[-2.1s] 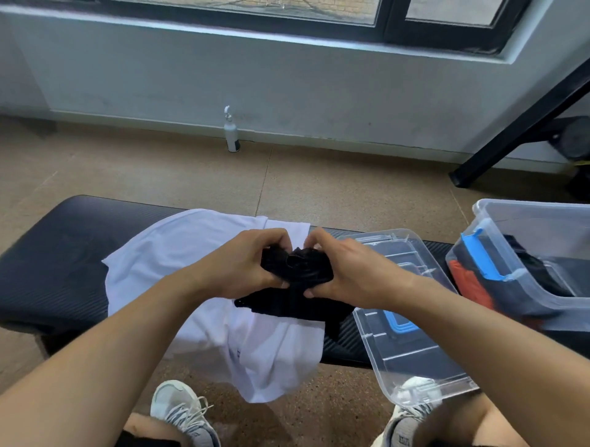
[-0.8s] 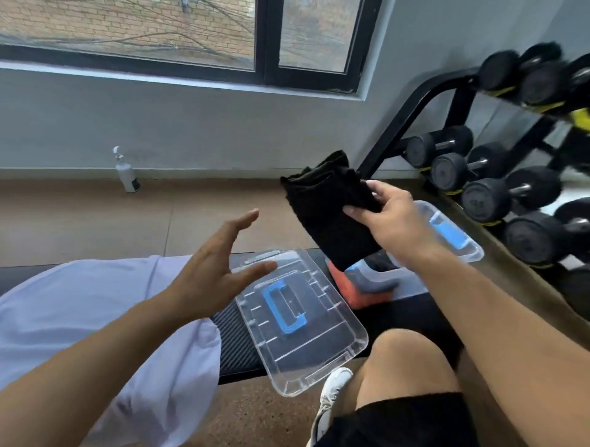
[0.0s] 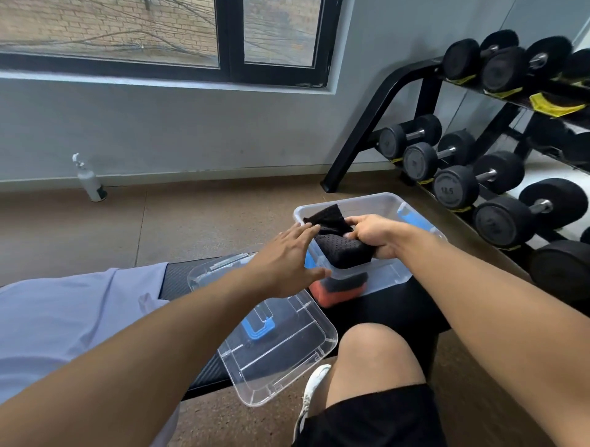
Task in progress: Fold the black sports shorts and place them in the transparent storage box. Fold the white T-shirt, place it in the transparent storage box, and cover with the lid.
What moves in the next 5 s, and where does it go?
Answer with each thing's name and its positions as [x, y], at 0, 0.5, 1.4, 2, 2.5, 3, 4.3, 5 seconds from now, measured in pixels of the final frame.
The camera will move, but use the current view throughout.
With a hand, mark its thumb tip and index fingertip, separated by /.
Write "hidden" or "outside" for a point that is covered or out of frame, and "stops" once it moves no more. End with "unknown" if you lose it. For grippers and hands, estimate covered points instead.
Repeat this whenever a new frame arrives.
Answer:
black sports shorts: [339, 240] [380, 234] [365, 246] stops
white T-shirt: [78, 327] [78, 327] [78, 327] [78, 327] [52, 367] [53, 366] [33, 368] [48, 357]
left hand: [332, 269]/[319, 219] [354, 269]/[336, 232] [341, 267]/[329, 223] [135, 342]/[113, 305] [116, 287]/[132, 310] [121, 282]/[131, 297] [138, 296]/[137, 331] [69, 301]/[96, 282]
right hand: [354, 239]/[335, 229] [394, 225]/[384, 212] [386, 255]/[379, 240] [159, 329]/[143, 297] [151, 301]/[154, 300] [131, 274]/[139, 260] [145, 352]/[114, 288] [151, 261]/[178, 270]

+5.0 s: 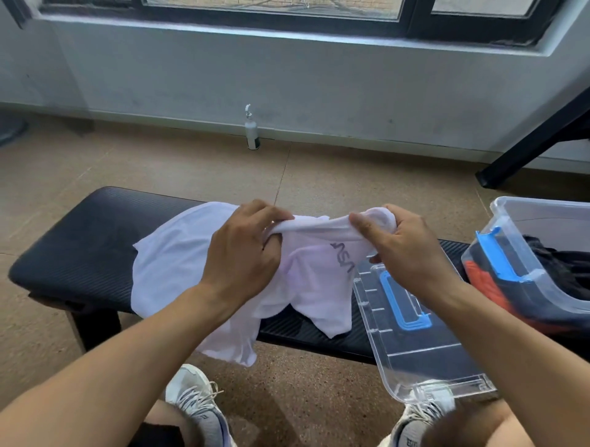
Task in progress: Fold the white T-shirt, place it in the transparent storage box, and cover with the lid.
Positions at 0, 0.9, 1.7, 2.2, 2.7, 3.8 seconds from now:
white T-shirt: [254, 275] [281, 238] [425, 92] [358, 234] [339, 219] [320, 310]
left hand: [270, 231]/[290, 221] [235, 167]/[230, 176] unknown
right hand: [348, 216]/[360, 232] [384, 164]/[371, 156] unknown

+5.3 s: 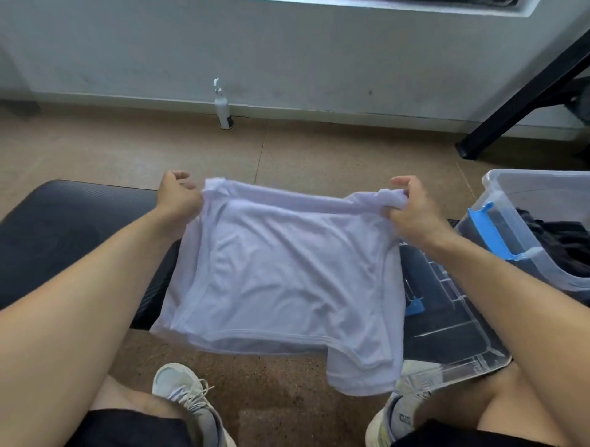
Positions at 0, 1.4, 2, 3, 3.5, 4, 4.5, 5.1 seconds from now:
white T-shirt: [290, 275] [295, 291] [288, 272] [310, 269] [274, 283] [256, 293] [261, 283] [236, 277]
left hand: [205, 194]/[188, 178] [233, 329]/[226, 323] [386, 385]/[357, 332] [393, 342]/[375, 339] [259, 345]/[262, 329] [191, 350]/[192, 323] [206, 313]/[182, 313] [156, 270]/[160, 271]
right hand: [384, 206]/[392, 181] [373, 320]/[355, 324] [392, 225]/[411, 202] [437, 162]/[446, 159] [293, 152]/[292, 152] [227, 186]/[233, 193] [264, 220]/[285, 210] [273, 225]/[284, 217]

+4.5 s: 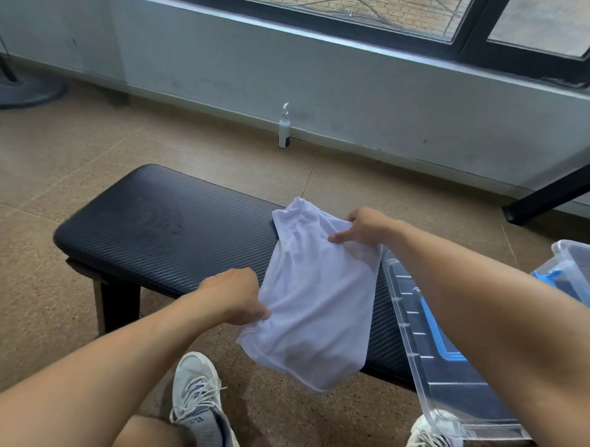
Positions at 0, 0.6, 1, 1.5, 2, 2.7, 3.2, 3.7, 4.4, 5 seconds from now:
white T-shirt: [315, 295] [293, 283] [353, 284] [368, 296] [335, 296] [343, 298] [325, 313] [349, 287] [348, 276] [339, 285]
left hand: [267, 309]/[248, 303] [230, 259]/[232, 261] [298, 234]/[304, 232] [331, 231]/[332, 235] [322, 242]/[313, 229] [334, 257]/[338, 249] [293, 270]/[291, 242] [310, 262]/[308, 251] [387, 336]/[356, 280] [306, 267]/[318, 265]
right hand: [326, 238]/[344, 233] [335, 244]/[343, 239] [421, 256]/[412, 236] [406, 260]/[401, 257] [347, 326]/[336, 274] [360, 301]/[382, 268] [358, 310]/[370, 303] [375, 288]/[372, 258] [395, 266]/[371, 246] [367, 277]/[375, 280]

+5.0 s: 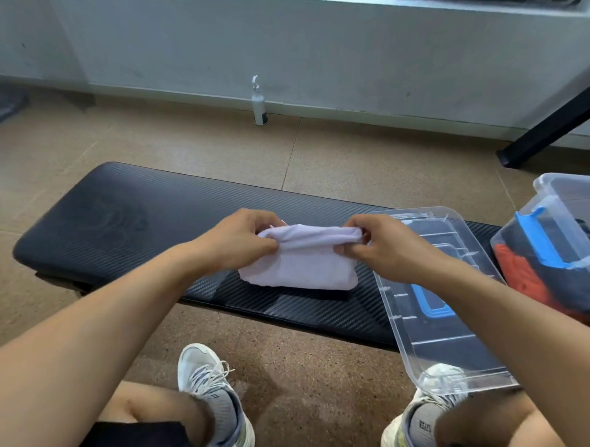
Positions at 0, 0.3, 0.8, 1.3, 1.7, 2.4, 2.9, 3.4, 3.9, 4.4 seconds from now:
white T-shirt: [302, 258] [300, 254] [307, 280] [308, 279] [442, 192] outside outside outside stops
clear lid with blue handle: [442, 293] [442, 293] [442, 293] [442, 293] [442, 293] [442, 293] [442, 293] [442, 293] [442, 293] [396, 271]
left hand: [273, 244]/[285, 241] [278, 235]/[264, 209] [289, 265]/[280, 261] [294, 244]/[299, 213] [388, 187]/[389, 126] outside outside outside/[574, 161] [373, 253]/[369, 217] [338, 248]/[319, 199]
right hand: [338, 246]/[347, 248] [337, 242]/[334, 218] [307, 273]/[314, 243] [312, 258]/[304, 253] [449, 178]/[437, 139] outside outside outside [459, 253]/[451, 217] [429, 237]/[415, 223]

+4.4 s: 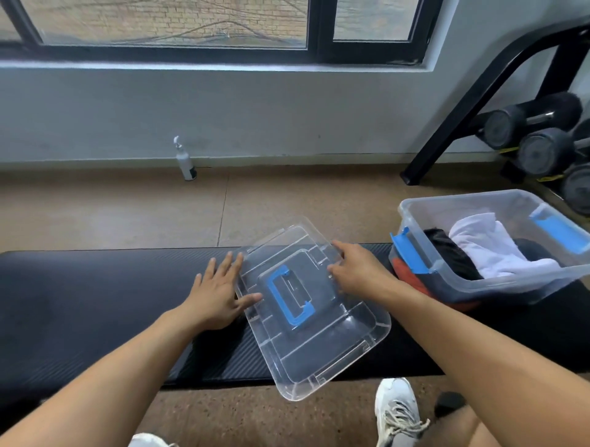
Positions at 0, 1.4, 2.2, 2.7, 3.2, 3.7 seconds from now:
clear lid with blue handle: [309, 304] [366, 198] [339, 237] [341, 238] [391, 227] [475, 242]
transparent storage box: [490, 251] [348, 262] [338, 265] [338, 264] [384, 249] [463, 267]
left hand: [261, 293]/[238, 250] [263, 237]/[269, 235] [260, 241]/[265, 222] [257, 233]/[241, 206] [312, 241]/[297, 203] [403, 254]/[397, 215]
right hand: [333, 266]/[322, 256] [355, 241]/[348, 220] [400, 219]/[426, 208] [404, 227]/[405, 225] [464, 207]/[467, 194] [553, 231]/[555, 227]

